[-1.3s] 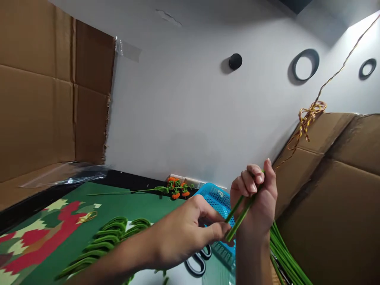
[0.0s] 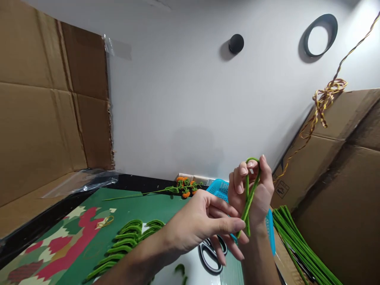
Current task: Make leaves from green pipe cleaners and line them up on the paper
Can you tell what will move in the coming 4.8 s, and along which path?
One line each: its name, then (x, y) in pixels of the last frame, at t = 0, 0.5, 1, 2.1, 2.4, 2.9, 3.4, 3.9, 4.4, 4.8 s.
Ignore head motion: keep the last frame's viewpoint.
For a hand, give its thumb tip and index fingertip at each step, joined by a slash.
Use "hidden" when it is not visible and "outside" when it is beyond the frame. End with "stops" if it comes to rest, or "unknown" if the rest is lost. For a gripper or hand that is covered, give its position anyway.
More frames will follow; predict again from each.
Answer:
green pipe cleaner: (249, 194) (246, 194) (249, 188) (246, 185) (246, 193) (251, 202) (248, 204) (243, 205) (241, 202) (246, 220)
left hand: (250, 228)/(239, 223) (249, 245)/(237, 233) (251, 230)/(236, 215) (237, 205)/(240, 231) (244, 217)/(246, 249) (253, 234)/(252, 261) (255, 233)/(253, 260) (254, 228)/(255, 255) (248, 236)/(247, 261) (260, 266)/outside
right hand: (262, 154)/(251, 168) (266, 157)/(246, 169) (268, 157)/(246, 163) (252, 155)/(244, 165) (256, 153)/(243, 163) (264, 155)/(248, 168) (256, 155)/(242, 165) (250, 156)/(235, 168) (252, 152)/(233, 168) (255, 153)/(236, 161)

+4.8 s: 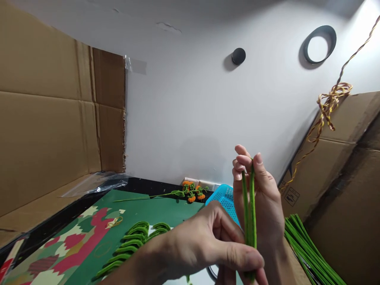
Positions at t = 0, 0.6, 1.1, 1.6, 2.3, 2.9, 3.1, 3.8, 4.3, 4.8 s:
green pipe cleaner: (250, 215) (242, 193) (224, 179) (219, 178) (211, 174) (213, 176) (218, 179) (230, 191) (230, 195) (224, 207)
left hand: (264, 261)/outside (250, 223)/(250, 252) (234, 203)/(225, 218) (215, 197)/(209, 215) (199, 187)/(197, 194) (206, 192)/(199, 204) (216, 200)/(205, 214) (223, 215)/(217, 234) (224, 219)/(215, 236) (228, 192)/(229, 206)
right hand: (257, 151)/(240, 159) (249, 155)/(242, 157) (251, 156)/(250, 162) (226, 162)/(223, 170) (219, 172)/(217, 177) (217, 173)/(216, 179) (229, 166)/(225, 158) (250, 161)/(237, 160) (250, 165)/(242, 166) (230, 170)/(222, 172)

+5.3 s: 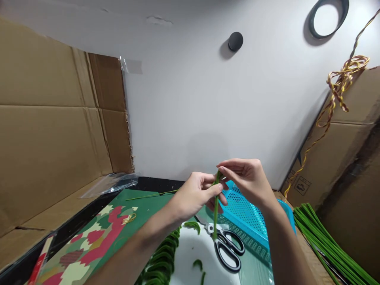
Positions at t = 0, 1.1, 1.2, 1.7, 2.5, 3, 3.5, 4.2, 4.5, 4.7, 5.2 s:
green pipe cleaner: (216, 198) (212, 202) (211, 203) (213, 200) (210, 203) (214, 219) (218, 216) (218, 212) (220, 204) (221, 199) (223, 197)
left hand: (230, 184)/(228, 194) (231, 199)/(226, 197) (229, 199)/(224, 198) (228, 195)/(221, 201) (226, 198)/(224, 202) (232, 207)/(228, 215) (239, 206)/(234, 217) (241, 205)/(233, 216) (240, 193)/(236, 202) (239, 189)/(236, 198) (238, 186)/(235, 195)
right hand: (219, 168)/(217, 171) (224, 176)/(218, 177) (224, 176)/(218, 179) (222, 175)/(217, 176) (219, 175)/(214, 170) (226, 172)/(221, 173) (228, 172)/(227, 172) (228, 171)/(229, 171) (232, 166)/(233, 167) (233, 161)/(230, 158) (236, 157)/(228, 165)

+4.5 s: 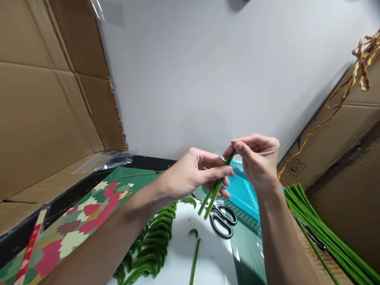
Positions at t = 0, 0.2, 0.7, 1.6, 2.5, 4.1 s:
green pipe cleaner: (217, 184) (219, 178) (220, 176) (213, 159) (206, 159) (210, 180)
left hand: (240, 172)/(234, 181) (239, 168)/(234, 178) (239, 165)/(234, 175) (221, 158)/(212, 173) (216, 163)/(209, 167) (210, 184)/(203, 189)
right hand: (233, 144)/(234, 146) (235, 137)/(231, 135) (238, 133)/(228, 143) (222, 157)/(221, 156) (225, 154)/(222, 157) (234, 183)/(232, 186)

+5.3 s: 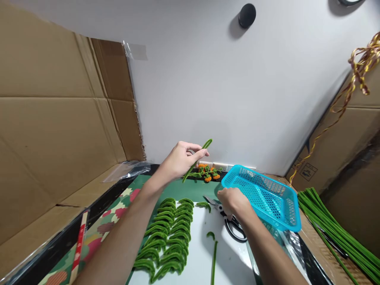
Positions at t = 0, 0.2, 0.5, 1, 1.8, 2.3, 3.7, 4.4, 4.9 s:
green pipe cleaner: (198, 159) (197, 163) (203, 169) (202, 168) (246, 147) (251, 149) (234, 145) (228, 148) (227, 149)
left hand: (210, 151)/(209, 158) (213, 155)/(208, 161) (223, 162)/(216, 169) (210, 167)/(207, 164) (213, 143)/(222, 153) (230, 155)/(225, 153) (216, 142)/(212, 147) (222, 144)/(225, 148) (224, 146)/(222, 152)
right hand: (213, 205)/(214, 200) (215, 203)/(217, 199) (221, 161)/(219, 159) (220, 174)/(220, 179) (224, 154)/(220, 156) (235, 140)/(221, 152) (229, 143)/(227, 141) (223, 146)/(223, 150) (227, 148)/(227, 151)

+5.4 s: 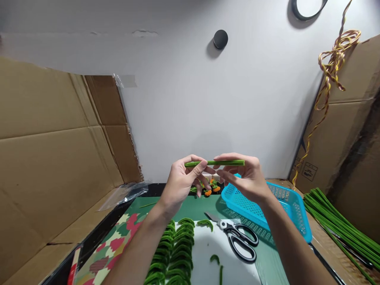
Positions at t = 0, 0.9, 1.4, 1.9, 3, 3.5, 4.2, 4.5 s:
green pipe cleaner: (214, 163) (215, 162) (211, 160) (213, 166) (216, 172) (213, 168) (213, 169) (216, 167)
left hand: (211, 162)/(208, 168) (213, 164)/(208, 169) (210, 162)/(205, 166) (216, 171)/(210, 173) (218, 172)/(215, 177) (213, 168)/(210, 175) (213, 165)/(211, 171) (214, 166)/(214, 171)
right hand: (218, 170)/(215, 163) (219, 163)/(225, 162) (216, 162)/(214, 166) (214, 171)/(216, 182) (218, 177)/(225, 192) (227, 170)/(214, 169) (223, 169)/(212, 169) (220, 167)/(215, 172)

